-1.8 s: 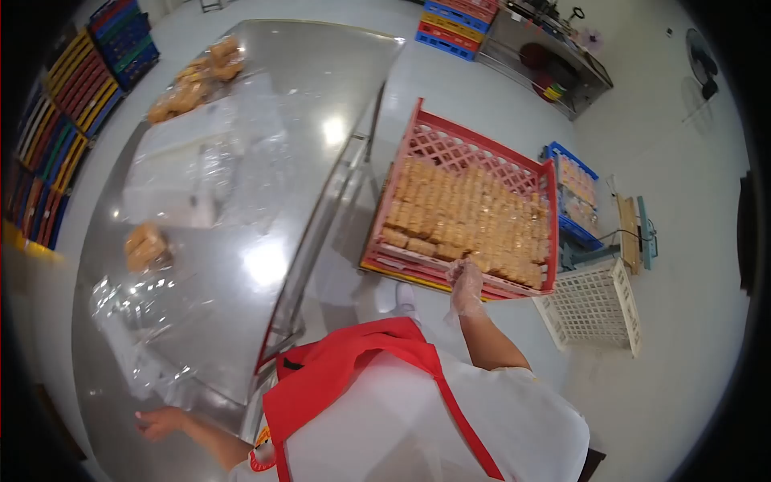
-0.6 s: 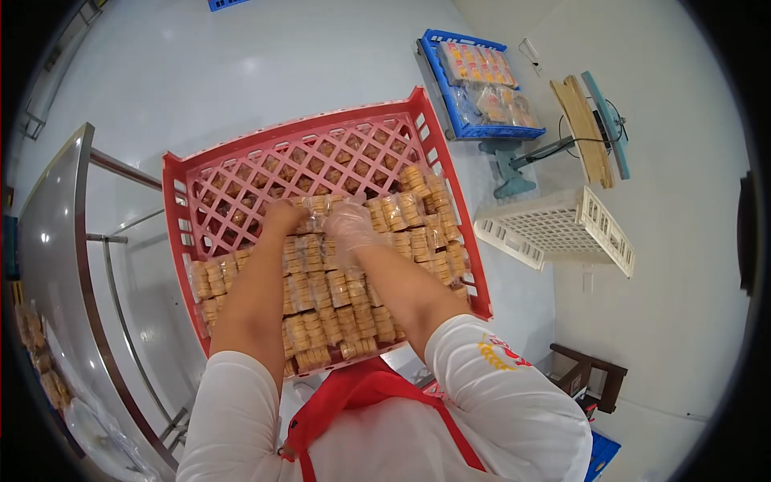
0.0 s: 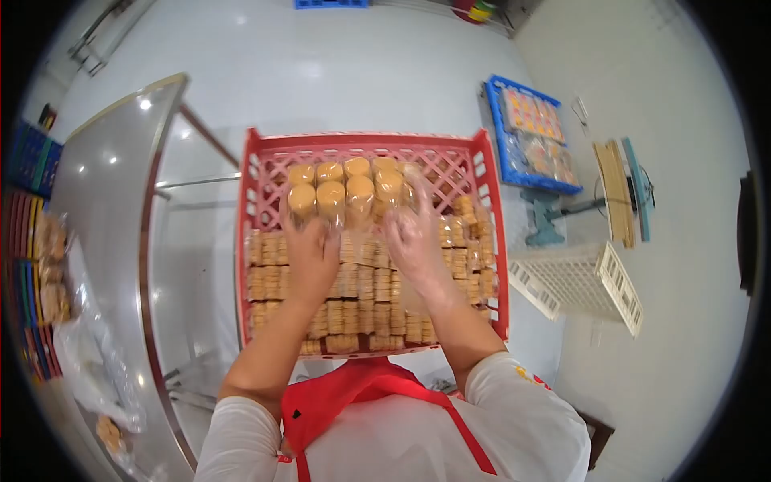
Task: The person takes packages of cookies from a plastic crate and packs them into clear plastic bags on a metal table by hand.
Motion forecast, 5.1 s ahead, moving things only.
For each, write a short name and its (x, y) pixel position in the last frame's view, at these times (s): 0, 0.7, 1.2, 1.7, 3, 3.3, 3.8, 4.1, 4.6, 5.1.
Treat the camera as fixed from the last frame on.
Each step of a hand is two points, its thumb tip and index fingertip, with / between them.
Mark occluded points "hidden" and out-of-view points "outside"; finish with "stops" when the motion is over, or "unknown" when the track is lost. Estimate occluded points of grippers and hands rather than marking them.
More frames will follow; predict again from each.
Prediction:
wrapped pack of round cookies: (301, 193) outside outside hidden outside outside outside outside hidden hidden
wrapped pack of round cookies: (330, 192) (160, 453) outside outside (142, 471) (172, 466) (164, 461) (120, 455) (99, 453) (105, 468)
wrapped pack of round cookies: (359, 188) (150, 430) (153, 473) hidden (140, 464) (171, 459) (162, 454) (117, 448) (97, 445) (101, 459)
wrapped pack of round cookies: (387, 183) (136, 413) (134, 459) hidden (131, 461) (161, 453) (152, 450) (107, 444) (89, 443) hidden
wrapped pack of round cookies: (410, 184) (112, 435) (115, 473) hidden outside (149, 469) (140, 467) hidden hidden hidden
left hand: (334, 228)/(329, 225) (194, 473)/(181, 472) outside unknown
right hand: (391, 213)/(396, 217) outside unknown

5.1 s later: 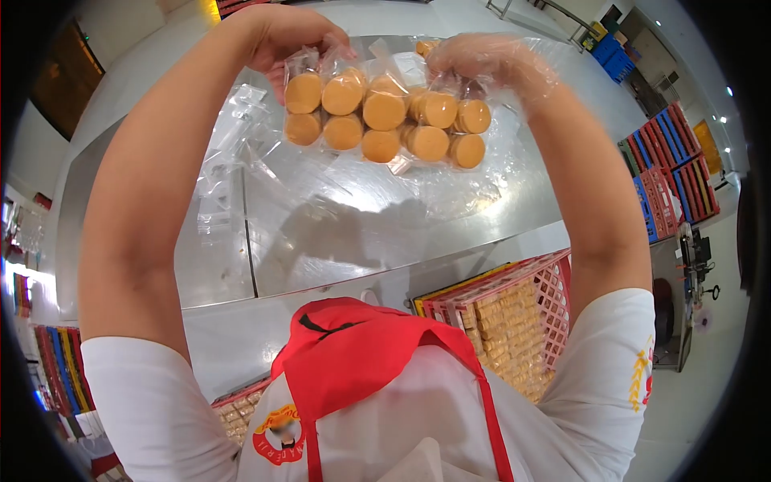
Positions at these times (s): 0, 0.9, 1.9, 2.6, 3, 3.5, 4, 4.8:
wrapped pack of round cookies: (302, 105) (350, 177) (289, 275) (245, 297) (243, 307) (241, 307) (279, 250) (340, 225)
wrapped pack of round cookies: (343, 108) (361, 178) stops
wrapped pack of round cookies: (383, 119) (384, 179) stops
wrapped pack of round cookies: (431, 124) (405, 186) stops
wrapped pack of round cookies: (470, 131) hidden (422, 183) stops
left hand: (353, 55)/(329, 72) (317, 167)/(311, 155) (263, 248)/(260, 249) (216, 262)/(216, 262) (211, 277)/(226, 279) (228, 319)/(228, 284) (257, 251)/(272, 244) (243, 204)/(248, 187)
right hand: (437, 77)/(444, 81) (408, 142)/(421, 114) (272, 232)/(268, 239) (237, 254)/(237, 263) (237, 271)/(235, 281) (233, 276)/(234, 287) (265, 253)/(272, 210) (334, 233)/(345, 182)

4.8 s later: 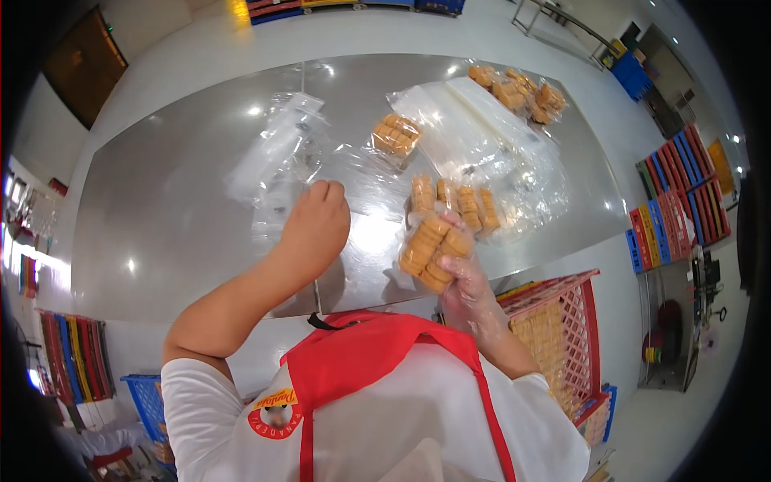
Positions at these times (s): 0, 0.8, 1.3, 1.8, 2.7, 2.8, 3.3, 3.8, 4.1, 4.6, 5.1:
wrapped pack of round cookies: (434, 252) (355, 201) (316, 187) (318, 210) (297, 218) (293, 219) (306, 205) stops
wrapped pack of round cookies: (422, 195) (422, 195) (422, 195) (422, 195) (422, 195) (422, 195) (422, 195) (422, 205) (442, 210) (381, 283) (372, 310)
large clear plastic bag: (359, 199) (361, 191) (343, 210) (350, 215) (338, 216) (337, 216) (353, 222) stops
left hand: (331, 223)/(336, 207) (398, 260)/(415, 216) (284, 172)/(283, 152) (327, 245)/(344, 237) (344, 261)/(350, 262) (344, 262)/(348, 263) (361, 282)/(362, 286) (429, 180)/(437, 179) (460, 181)/(456, 177) (357, 232)/(357, 228) (350, 277)/(348, 281)
right hand: (442, 262)/(442, 212) (370, 206)/(359, 185) (310, 215)/(316, 153) (326, 220)/(308, 194) (304, 224)/(281, 211) (305, 225)/(285, 212) (367, 252)/(366, 251) (482, 277)/(483, 279) (503, 247)/(504, 236) (397, 230)/(385, 241) (363, 270)/(364, 275)

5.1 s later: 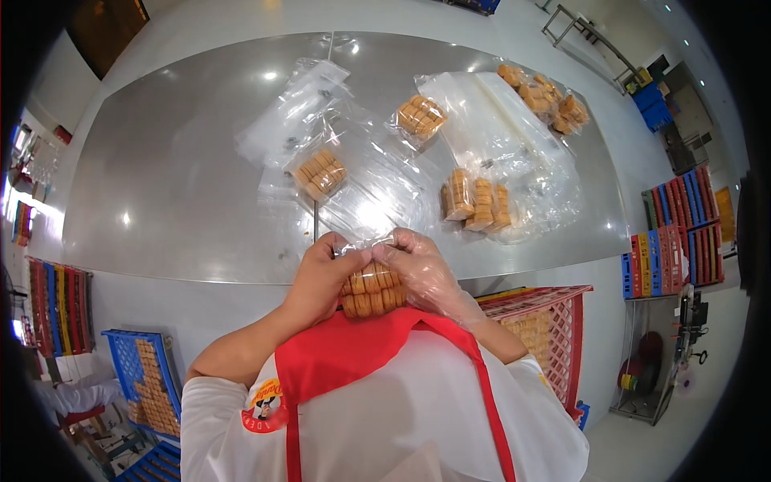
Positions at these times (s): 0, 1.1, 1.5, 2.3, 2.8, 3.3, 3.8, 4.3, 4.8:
wrapped pack of round cookies: (372, 289) (370, 301) (375, 295) (441, 267) (447, 255) (410, 205) (355, 212) (338, 204) (338, 165)
large clear plastic bag: (361, 193) (361, 193) (361, 193) (360, 190) (362, 187) (366, 170) (361, 205) (358, 202) (363, 194)
left hand: (361, 250)/(358, 254) (338, 292)/(355, 278) (353, 283)/(367, 271) (409, 243)/(411, 234) (382, 231)/(384, 217) (372, 203)/(400, 164) (411, 259)/(422, 217) (416, 271)/(424, 219) (417, 274)/(433, 238)
right hand: (376, 245)/(376, 251) (391, 283)/(373, 276) (398, 274)/(379, 269) (449, 265)/(451, 225) (463, 265)/(452, 223) (396, 225)/(410, 178) (367, 213)/(358, 205) (371, 220)/(367, 219) (367, 173)/(364, 179)

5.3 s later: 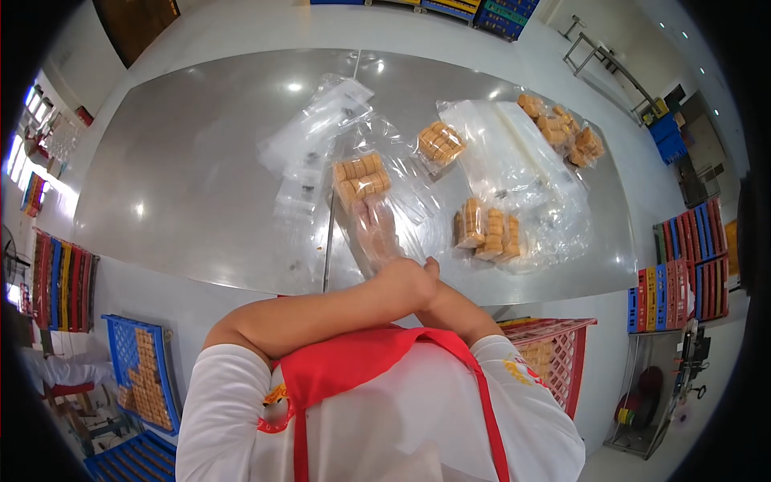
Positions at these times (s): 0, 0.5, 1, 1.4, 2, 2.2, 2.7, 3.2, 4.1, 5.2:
wrapped pack of round cookies: (492, 234) (492, 234) (492, 234) (492, 234) (492, 235) (495, 234) (459, 260) (413, 267) (405, 252) (376, 302)
left hand: (416, 289)/(432, 261) (291, 247)/(293, 231) (296, 197)/(289, 186) (288, 163)/(278, 154) (286, 154)/(275, 142) (361, 161)/(360, 140) (467, 248)/(475, 200) (405, 229)/(411, 225) (395, 230)/(393, 227) (365, 269)/(363, 275)
right hand: (355, 214)/(356, 201) (436, 290)/(436, 294) (474, 280)/(471, 294) (478, 286)/(475, 291) (499, 220)/(501, 210) (518, 215)/(515, 202) (520, 218)/(513, 184) (458, 229)/(447, 230) (434, 242)/(433, 241) (402, 261)/(394, 271)

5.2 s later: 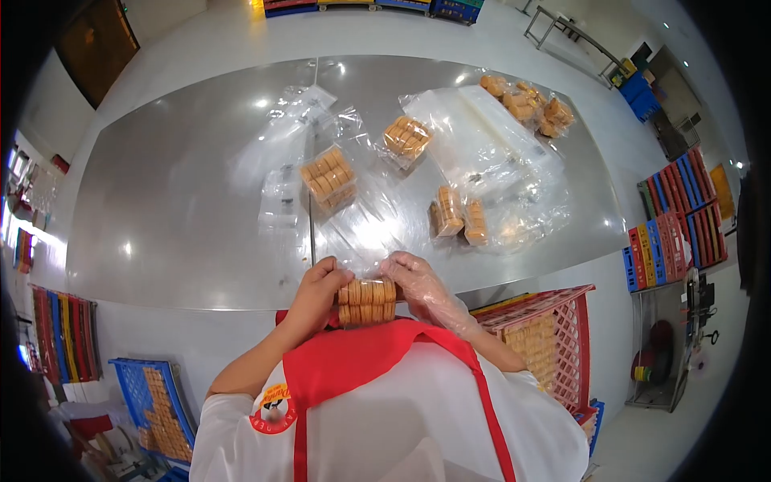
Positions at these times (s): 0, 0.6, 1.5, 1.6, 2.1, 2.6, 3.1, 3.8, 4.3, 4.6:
wrapped pack of round cookies: (335, 196) (335, 196) (335, 196) (335, 196) (335, 196) (317, 217) (325, 224) stops
wrapped pack of round cookies: (326, 174) (326, 174) (326, 174) (326, 174) (326, 174) (303, 204) (312, 210) stops
wrapped pack of round cookies: (366, 302) (353, 313) (413, 235) (438, 238) (460, 263) (413, 248) (384, 236) (356, 233) (343, 208) (349, 209)
large clear plastic bag: (355, 211) (355, 211) (355, 211) (355, 211) (368, 206) (345, 213) (345, 230) (360, 229) (352, 216) (356, 219)
left hand: (349, 273)/(349, 279) (326, 288)/(337, 282) (385, 228)/(407, 238) (402, 243)/(408, 260) (373, 257)/(390, 236) (385, 244)/(403, 206) (398, 278)/(407, 246) (419, 290)/(427, 262) (369, 272)/(364, 263) (369, 304)/(374, 295)
right hand: (383, 259)/(377, 270) (358, 280)/(352, 286) (433, 241)/(421, 192) (454, 240)/(451, 195) (474, 272)/(469, 229) (398, 261)/(407, 217) (400, 243)/(389, 226) (380, 229)/(373, 219) (334, 224)/(319, 200) (356, 251)/(342, 221)

